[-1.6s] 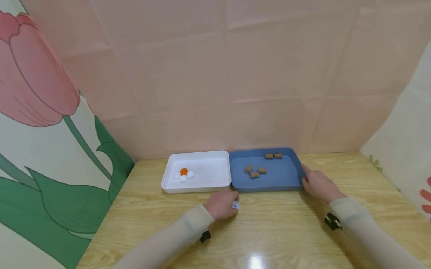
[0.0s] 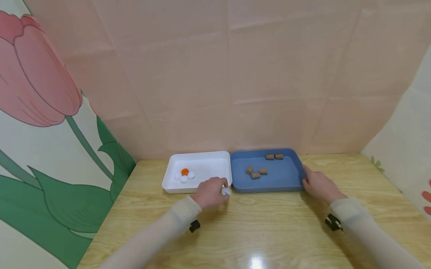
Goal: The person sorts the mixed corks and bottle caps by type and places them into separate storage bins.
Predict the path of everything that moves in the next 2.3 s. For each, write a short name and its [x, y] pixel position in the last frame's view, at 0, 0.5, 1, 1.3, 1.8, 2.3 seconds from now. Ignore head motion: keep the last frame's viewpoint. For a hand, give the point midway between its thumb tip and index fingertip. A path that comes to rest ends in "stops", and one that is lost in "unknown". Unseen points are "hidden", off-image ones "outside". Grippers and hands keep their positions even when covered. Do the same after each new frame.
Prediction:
white bottle cap: [226, 191] [214, 176] hidden hidden hidden hidden
left hand: [236, 193] [223, 178] [211, 172] [207, 172] stops

